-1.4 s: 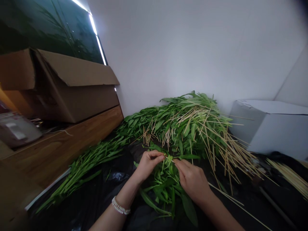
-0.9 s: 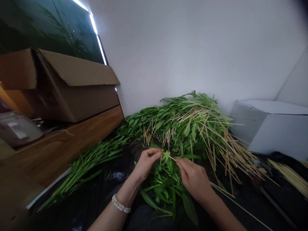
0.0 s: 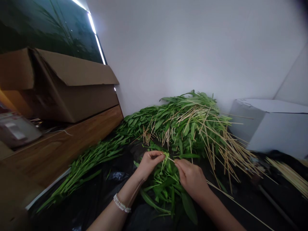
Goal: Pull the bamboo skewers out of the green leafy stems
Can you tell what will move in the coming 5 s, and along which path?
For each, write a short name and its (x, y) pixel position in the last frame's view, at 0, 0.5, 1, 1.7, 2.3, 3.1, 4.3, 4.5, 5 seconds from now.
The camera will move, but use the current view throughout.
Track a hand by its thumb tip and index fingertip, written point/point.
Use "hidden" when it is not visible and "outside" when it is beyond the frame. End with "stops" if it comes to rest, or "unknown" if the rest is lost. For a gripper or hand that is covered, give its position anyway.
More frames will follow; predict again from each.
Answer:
bamboo skewer with leafy green stems: (167, 158) (175, 154) (190, 143) (187, 144) (190, 142) (172, 156) (170, 158) stops
single green leafy stem: hidden hidden hidden (184, 195) (172, 164) (157, 168) (157, 169) (158, 170) (163, 171)
left hand: (167, 156)/(165, 156) (166, 154)/(167, 153) (180, 190)/(185, 187) (175, 191)/(180, 185) (158, 152)/(157, 150) (158, 148)/(158, 146) (162, 152)/(161, 148) (162, 153)/(162, 151) (167, 157)/(166, 155)
right hand: (178, 165)/(173, 164) (185, 159)/(179, 155) (198, 151)/(193, 146) (195, 152)/(190, 148) (198, 151)/(193, 146) (181, 161)/(174, 159) (179, 163)/(173, 162) (178, 164)/(171, 162) (177, 164)/(170, 162)

